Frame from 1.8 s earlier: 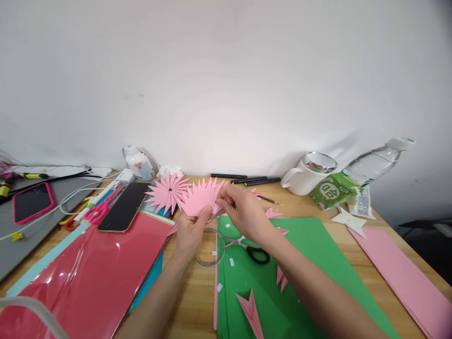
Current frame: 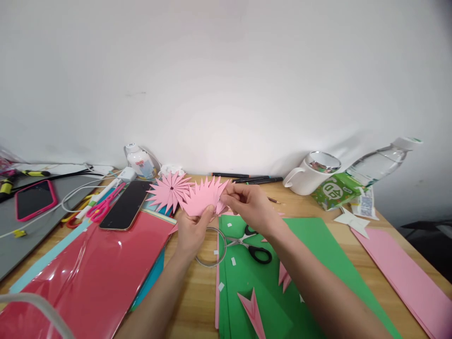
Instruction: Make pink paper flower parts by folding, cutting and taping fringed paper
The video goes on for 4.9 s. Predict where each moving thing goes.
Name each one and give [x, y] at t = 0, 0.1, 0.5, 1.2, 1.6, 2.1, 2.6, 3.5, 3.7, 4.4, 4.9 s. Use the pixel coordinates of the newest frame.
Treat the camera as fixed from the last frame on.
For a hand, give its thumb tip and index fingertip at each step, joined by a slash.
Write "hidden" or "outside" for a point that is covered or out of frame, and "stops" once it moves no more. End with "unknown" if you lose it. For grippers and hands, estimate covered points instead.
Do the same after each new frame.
left hand: [213, 205]/[212, 201] [212, 205]/[212, 202] [213, 205]/[212, 200] [216, 206]/[212, 198] [213, 205]/[212, 197] [217, 206]/[214, 192] [219, 209]/[218, 194] [219, 210]/[218, 194] [219, 210]/[218, 192] [220, 210]/[219, 196] [221, 211]/[218, 189]
right hand: [222, 198]/[235, 207] [221, 198]/[234, 207] [219, 196]/[232, 207] [219, 202]/[216, 204] [219, 198]/[214, 196] [217, 197]/[219, 190] [219, 196]/[221, 182] [218, 196]/[214, 189] [217, 195]/[215, 190] [218, 195]/[215, 191] [222, 200]/[220, 193]

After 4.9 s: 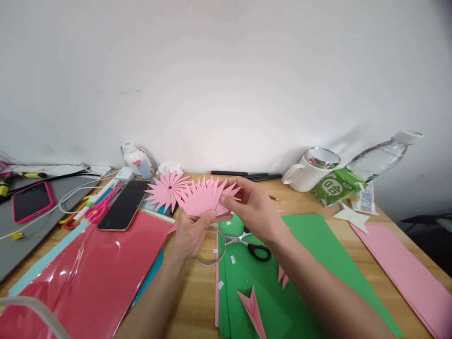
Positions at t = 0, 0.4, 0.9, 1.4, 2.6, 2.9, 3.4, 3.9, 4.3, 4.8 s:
pink spiky paper fan: [206, 196] [201, 194] [199, 195] [200, 197] [202, 198] [200, 198] [195, 195] stops
left hand: [219, 210]/[215, 188] [215, 206]/[216, 198] [215, 206]/[213, 197] [214, 209]/[211, 197] [217, 209]/[214, 197] [215, 207]/[213, 198] [209, 203]/[209, 196] [206, 201]/[205, 199] [204, 203]/[203, 197] [209, 202]/[207, 198]
right hand: [219, 198]/[217, 191] [225, 190]/[224, 183] [223, 196]/[218, 201] [223, 197]/[221, 205] [226, 200]/[221, 205] [223, 202]/[220, 206] [219, 200]/[215, 207] [216, 213]/[204, 223] [214, 204]/[202, 199] [214, 201]/[211, 202]

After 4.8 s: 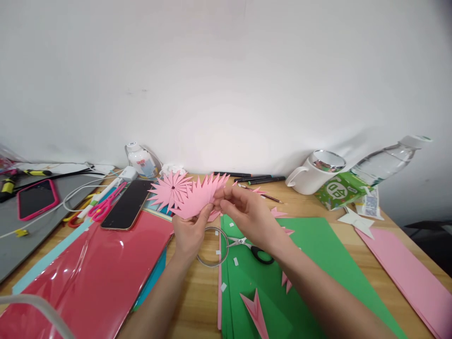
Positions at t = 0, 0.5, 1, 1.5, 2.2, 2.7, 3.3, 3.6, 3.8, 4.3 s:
pink spiky paper fan: [199, 195] [200, 195] [203, 195] [205, 195] [201, 193] [201, 193] [203, 194] [207, 198] [211, 199] [213, 199]
left hand: [214, 203]/[211, 199] [214, 204]/[213, 194] [220, 205]/[216, 190] [221, 206]/[218, 191] [213, 201]/[210, 185] [216, 202]/[211, 190] [216, 205]/[214, 195] [217, 207]/[213, 194] [220, 210]/[218, 198] [226, 212]/[217, 193]
right hand: [219, 201]/[216, 203] [225, 194]/[224, 172] [222, 193]/[221, 176] [217, 195]/[226, 178] [211, 208]/[213, 179] [211, 208]/[213, 174] [214, 205]/[215, 196] [215, 204]/[215, 194] [216, 204]/[222, 202] [216, 201]/[216, 197]

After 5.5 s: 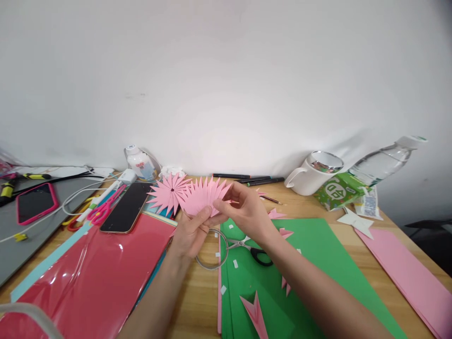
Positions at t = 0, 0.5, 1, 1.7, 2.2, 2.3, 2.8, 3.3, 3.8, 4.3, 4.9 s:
pink spiky paper fan: [204, 197] [204, 197] [203, 198] [192, 194] [197, 195] [199, 195] [177, 197] [174, 196] [168, 197] [172, 198] [181, 200]
thin white tape roll: [213, 249] [213, 249] [213, 249] [213, 249] [207, 245] [208, 234] [202, 220] [206, 215] [202, 213] [204, 215] [207, 217]
black-handled scissors: [250, 248] [250, 248] [250, 248] [250, 248] [250, 248] [250, 248] [250, 248] [248, 244] [248, 238] [223, 242] [223, 240]
left hand: [215, 207]/[215, 199] [216, 209]/[212, 186] [216, 210]/[213, 188] [209, 200]/[203, 196] [210, 201]/[207, 206] [213, 203]/[209, 205] [193, 198]/[196, 212] [191, 199]/[194, 214] [187, 199]/[191, 216] [189, 201]/[196, 221] [192, 203]/[196, 212]
right hand: [214, 202]/[220, 200] [218, 199]/[221, 201] [219, 203]/[218, 204] [228, 212]/[225, 214] [218, 242]/[213, 243] [221, 228]/[214, 228] [222, 225]/[205, 210] [255, 234]/[235, 227] [254, 245]/[240, 224] [223, 254]/[216, 223] [227, 250]/[214, 222]

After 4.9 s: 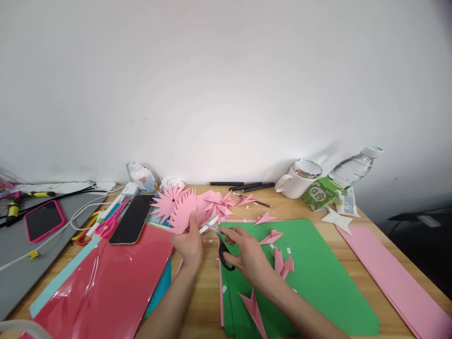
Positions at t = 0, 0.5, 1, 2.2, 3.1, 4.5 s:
pink spiky paper fan: [184, 211] [186, 210] [187, 210] [198, 213] [189, 216] [193, 214]
black-handled scissors: [222, 245] [223, 245] [224, 244] [226, 225] [231, 242] [229, 240]
left hand: [193, 213]/[198, 221] [195, 213]/[201, 227] [195, 213]/[201, 225] [202, 217]/[199, 217] [198, 214]/[204, 231] [201, 214]/[201, 220]
right hand: [227, 253]/[214, 229] [222, 252]/[214, 232] [219, 251]/[214, 245] [215, 227]/[220, 219] [222, 248]/[227, 240] [220, 246]/[220, 237]

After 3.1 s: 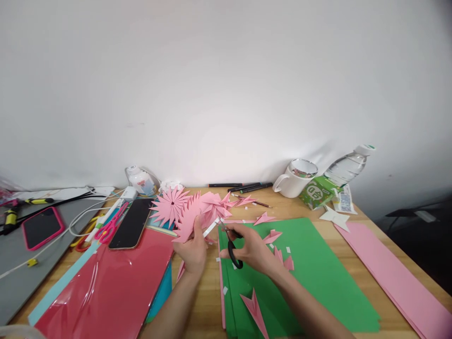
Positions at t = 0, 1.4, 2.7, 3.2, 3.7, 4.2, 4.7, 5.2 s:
pink spiky paper fan: [189, 218] [192, 217] [199, 221] [197, 220] [191, 218] [193, 221] [192, 221] [197, 222]
black-handled scissors: [230, 244] [230, 242] [232, 233] [230, 245] [233, 254] [231, 254] [234, 252] [248, 240]
small white tape piece: hidden hidden hidden hidden hidden [220, 224] [220, 223] [235, 213]
left hand: [197, 217]/[204, 233] [200, 217]/[200, 223] stops
right hand: [222, 250]/[227, 242] [220, 248]/[220, 239] [220, 231]/[224, 224] [219, 243]/[219, 236] [223, 255]/[223, 233] [223, 253]/[223, 241] [219, 249]/[229, 247] [236, 233]/[238, 226]

